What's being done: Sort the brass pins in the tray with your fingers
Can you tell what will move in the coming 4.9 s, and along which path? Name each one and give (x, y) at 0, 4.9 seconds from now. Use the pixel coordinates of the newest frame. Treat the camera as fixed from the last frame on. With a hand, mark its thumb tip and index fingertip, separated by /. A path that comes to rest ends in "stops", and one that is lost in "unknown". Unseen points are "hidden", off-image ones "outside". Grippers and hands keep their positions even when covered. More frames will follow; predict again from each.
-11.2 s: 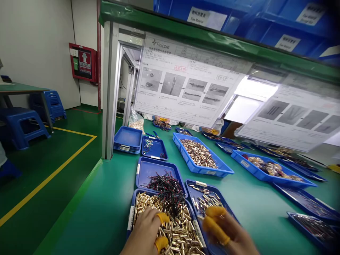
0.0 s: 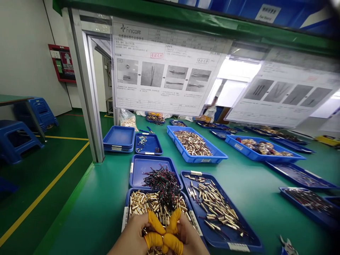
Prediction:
left hand: (167, 237)/(163, 236) (152, 221)/(156, 217)

